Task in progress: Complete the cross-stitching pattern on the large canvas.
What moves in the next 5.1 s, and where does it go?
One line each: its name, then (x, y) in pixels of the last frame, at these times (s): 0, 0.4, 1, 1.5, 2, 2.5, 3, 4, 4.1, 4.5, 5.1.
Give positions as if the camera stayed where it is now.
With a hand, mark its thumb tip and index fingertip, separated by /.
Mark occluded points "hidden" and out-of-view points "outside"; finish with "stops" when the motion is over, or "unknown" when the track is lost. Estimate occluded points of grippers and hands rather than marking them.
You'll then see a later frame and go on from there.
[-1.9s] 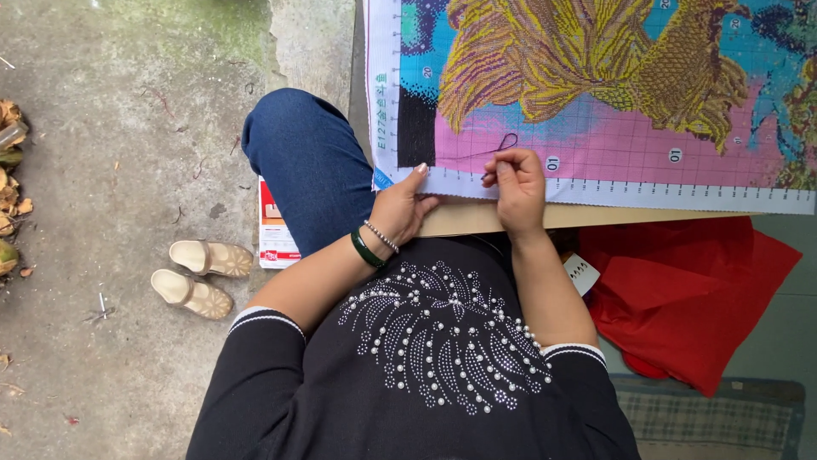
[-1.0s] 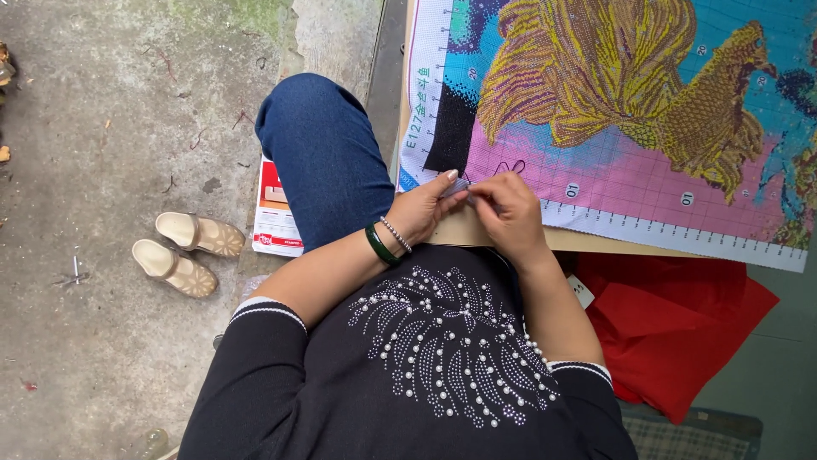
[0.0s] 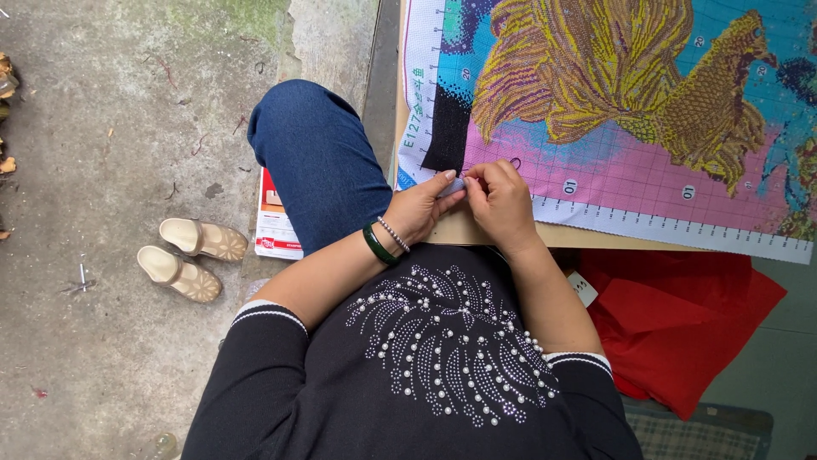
needle with dark thread: (466, 176) (464, 175) (464, 172) (457, 168) (624, 159) (467, 174) (464, 172) (467, 166) (464, 167) (483, 180) (470, 176)
right hand: (469, 178)/(468, 175) (468, 174)/(468, 174) (468, 173)/(477, 168) (452, 169)/(453, 171) (754, 180)/(743, 179) (469, 186)/(463, 178) (467, 176)/(465, 170) (477, 164)/(479, 162) (468, 170)/(465, 160) (540, 158)/(532, 163) (480, 184)/(472, 178)

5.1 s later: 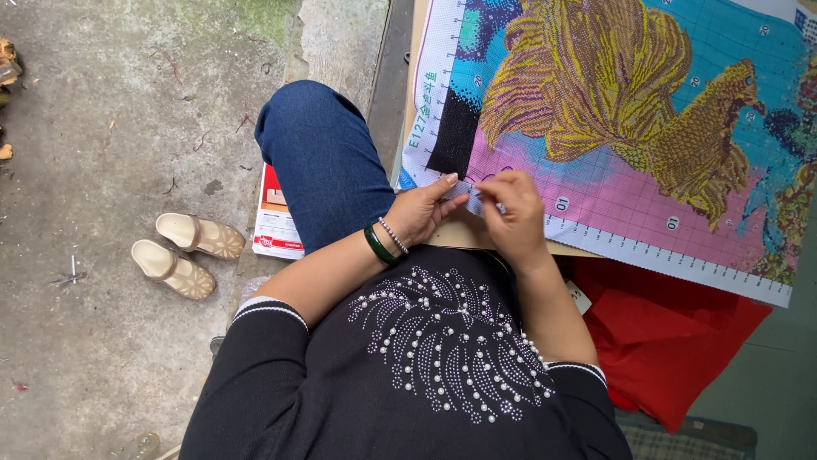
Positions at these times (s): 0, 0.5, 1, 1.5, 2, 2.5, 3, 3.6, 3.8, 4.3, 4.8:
needle with dark thread: (475, 183) (468, 183) (468, 182) (463, 184) (476, 186) (459, 180) (600, 161) (480, 190) (483, 188) (487, 190) (475, 197)
left hand: (455, 177)/(458, 185) (455, 179)/(459, 185) (455, 181)/(459, 186) (454, 183)/(461, 187) (460, 188)/(464, 184) (466, 189)/(466, 179) (456, 191)/(461, 186) (461, 194)/(463, 195) (463, 191)/(466, 197) (461, 193)/(466, 197) (480, 199)/(469, 195)
right hand: (484, 191)/(477, 185) (472, 188)/(472, 183) (471, 188)/(470, 182) (465, 185)/(466, 185) (484, 177)/(487, 178) (458, 182)/(456, 171) (746, 169)/(739, 172) (466, 212)/(466, 205) (468, 203)/(470, 203) (470, 201)/(473, 201) (476, 194)/(477, 191)

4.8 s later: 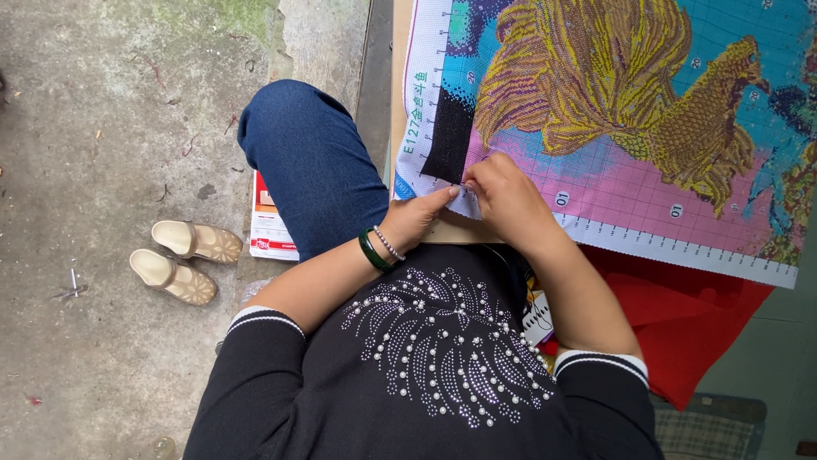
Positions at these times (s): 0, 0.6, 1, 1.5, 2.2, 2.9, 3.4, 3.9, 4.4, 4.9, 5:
needle with dark thread: (466, 185) (462, 183) (460, 181) (461, 180) (465, 175) (460, 276) (452, 181) stops
left hand: (472, 187)/(460, 183) (465, 188)/(461, 178) (468, 186)/(465, 175) (465, 182)/(462, 170) (451, 168)/(447, 171) (437, 168)/(442, 164) (452, 169)/(444, 163) (453, 167)/(445, 161) (461, 170)/(449, 162) (452, 172)/(449, 162) (454, 171)/(450, 161)
right hand: (466, 182)/(467, 179) (457, 176)/(459, 175) (449, 173)/(462, 160) (451, 175)/(463, 165) (459, 187)/(454, 180) (511, 368)/(501, 383) (464, 175)/(461, 168) stops

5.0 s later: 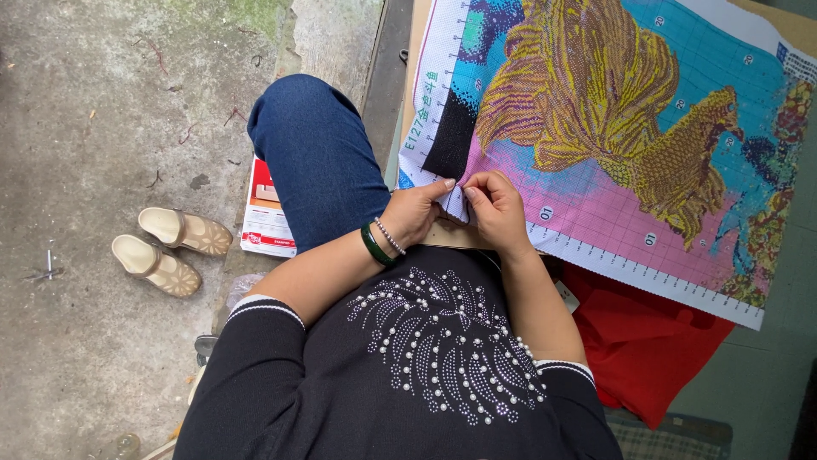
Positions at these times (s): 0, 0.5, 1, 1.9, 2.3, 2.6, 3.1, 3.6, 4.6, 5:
needle with dark thread: (461, 192) (461, 192) (491, 174) (459, 187) (457, 186) (457, 189) (455, 189) (449, 182) (557, 213) (460, 193)
left hand: (457, 184)/(453, 174) (457, 185)/(454, 176) (455, 184)/(447, 175) (458, 180)/(443, 160) (458, 183)/(447, 164) (455, 175)/(448, 160) (452, 177)/(443, 160) (453, 187)/(443, 169) (441, 178)/(444, 171) (458, 177)/(447, 171)
right hand: (467, 188)/(466, 186) (473, 187)/(469, 181) (557, 150)/(569, 152) (463, 191)/(462, 184) (461, 191)/(461, 185) (462, 187)/(461, 184) (460, 186)/(459, 185) (454, 180)/(449, 173) (681, 261)/(689, 261) (466, 191)/(466, 184)

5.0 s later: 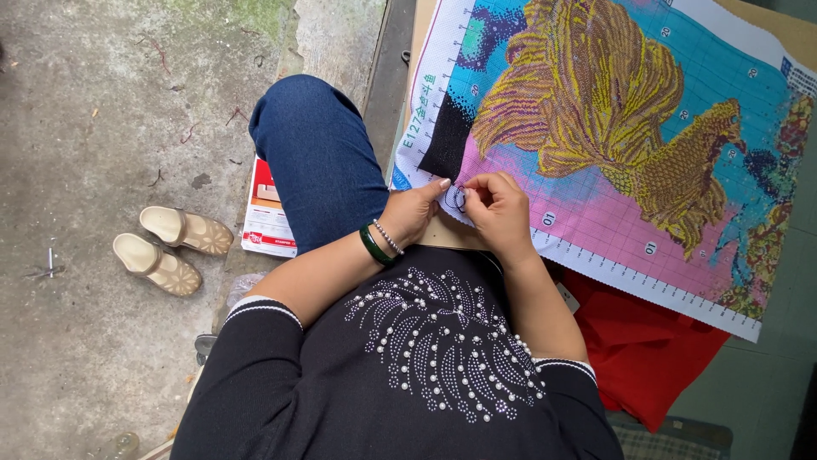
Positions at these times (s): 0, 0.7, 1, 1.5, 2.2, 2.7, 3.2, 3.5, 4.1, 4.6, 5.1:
needle with dark thread: (461, 193) (457, 192) (458, 193) (457, 194) (457, 189) (506, 171) (502, 180) (553, 175) (555, 215) (453, 194) (451, 192)
right hand: (467, 191)/(468, 184) (465, 189)/(464, 185) (467, 192)/(466, 188) (467, 187)/(465, 186) (469, 180)/(455, 171) (585, 145)/(601, 146) (554, 172)/(563, 167) (654, 176)/(662, 170) (657, 236)/(677, 228) (459, 189)/(461, 183) (460, 191)/(460, 187)

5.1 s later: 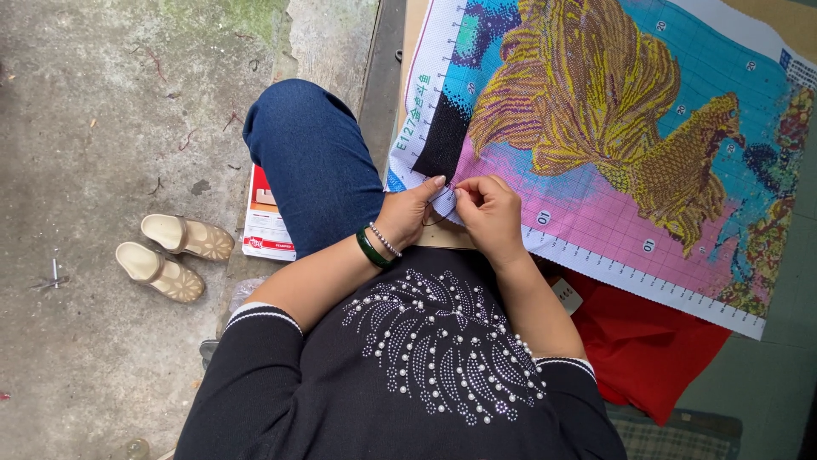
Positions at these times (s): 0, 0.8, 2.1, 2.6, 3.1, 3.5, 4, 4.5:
needle with dark thread: (449, 192) (451, 189) (453, 182) (527, 231) (449, 201) stops
right hand: (458, 191)/(459, 187) (459, 187)/(457, 187) (459, 181)/(450, 169) (647, 267)/(641, 268) (455, 196)/(459, 188) stops

